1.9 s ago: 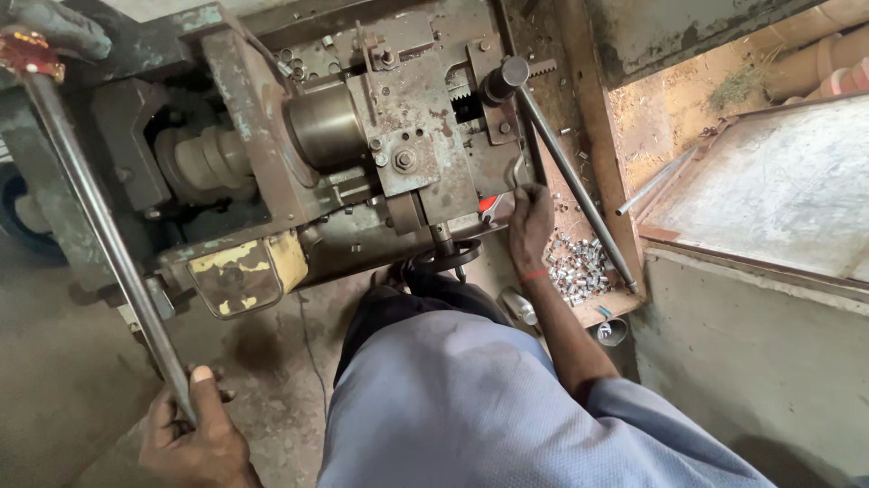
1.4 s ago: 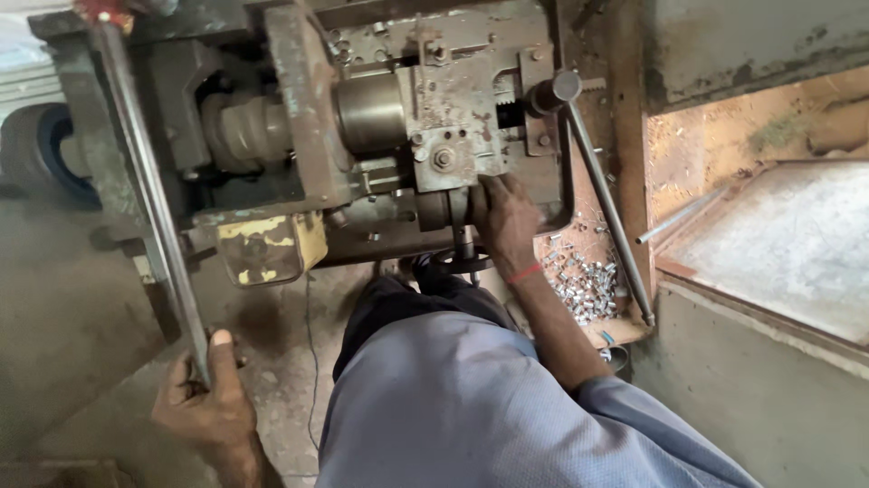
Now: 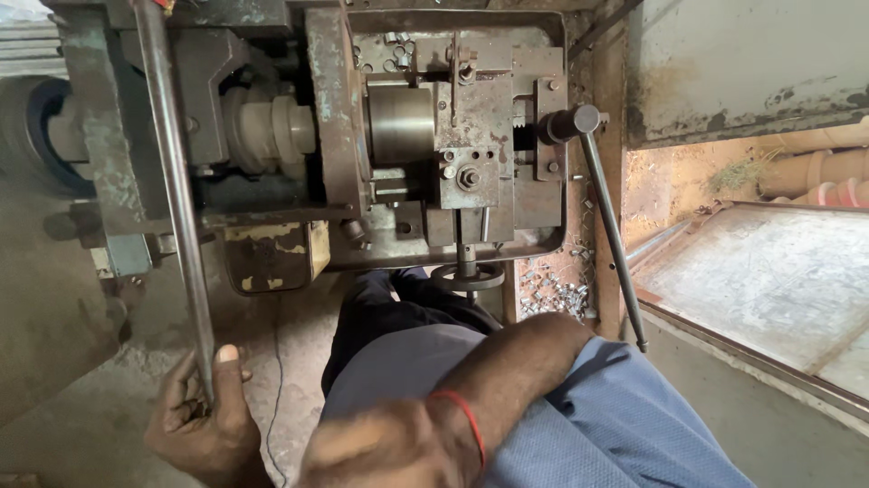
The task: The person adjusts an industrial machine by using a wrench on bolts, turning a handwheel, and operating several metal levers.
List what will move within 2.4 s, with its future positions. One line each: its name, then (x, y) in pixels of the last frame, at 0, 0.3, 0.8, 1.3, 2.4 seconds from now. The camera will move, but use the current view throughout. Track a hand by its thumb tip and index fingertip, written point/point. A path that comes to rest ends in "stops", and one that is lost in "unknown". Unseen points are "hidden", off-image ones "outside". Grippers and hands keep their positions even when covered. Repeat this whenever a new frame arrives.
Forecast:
long steel lever with red cloth: (181, 197) (191, 203) (193, 194) (158, 210) (203, 202)
left hand: (228, 351)/(217, 347) (230, 352)/(216, 343) (196, 363)/(195, 350) (70, 416)/(113, 383) (198, 378)/(164, 379)
right hand: outside/(343, 487) (429, 345)/(446, 333) (479, 300)/(485, 291) (466, 288)/(469, 284) (466, 289)/(470, 286)

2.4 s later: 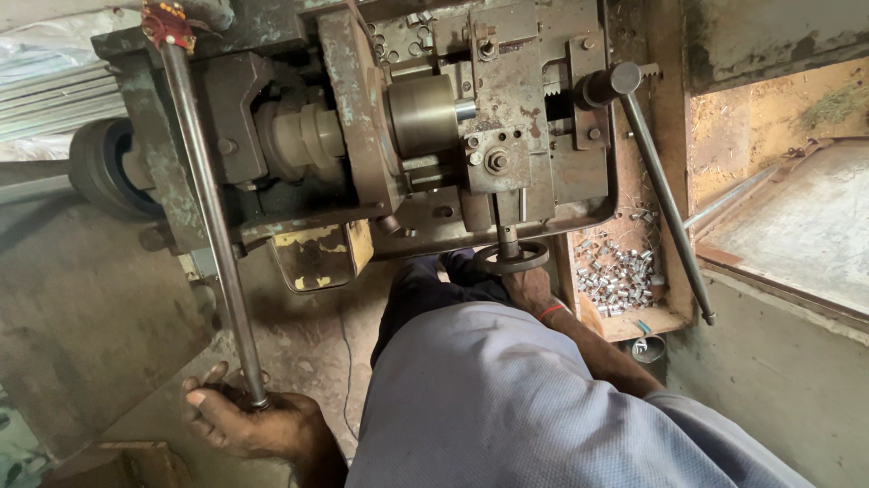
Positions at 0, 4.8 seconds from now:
long steel lever with red cloth: (215, 224) (142, 223)
left hand: (232, 380)/(194, 389) (121, 352)/(82, 363)
right hand: (501, 269)/(506, 265) (572, 250)/(533, 273)

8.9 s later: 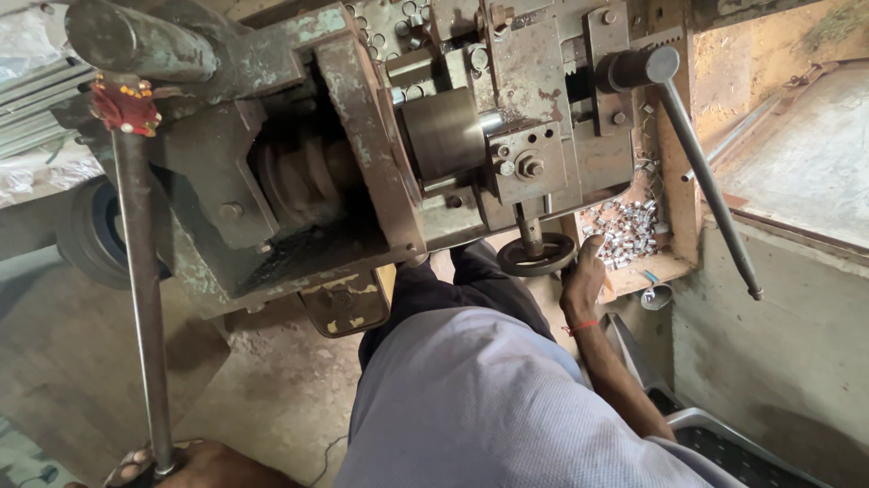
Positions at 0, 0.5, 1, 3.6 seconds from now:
right hand: (601, 238)/(575, 273) (602, 230)/(562, 257) (578, 240)/(550, 261) (594, 227)/(555, 238)

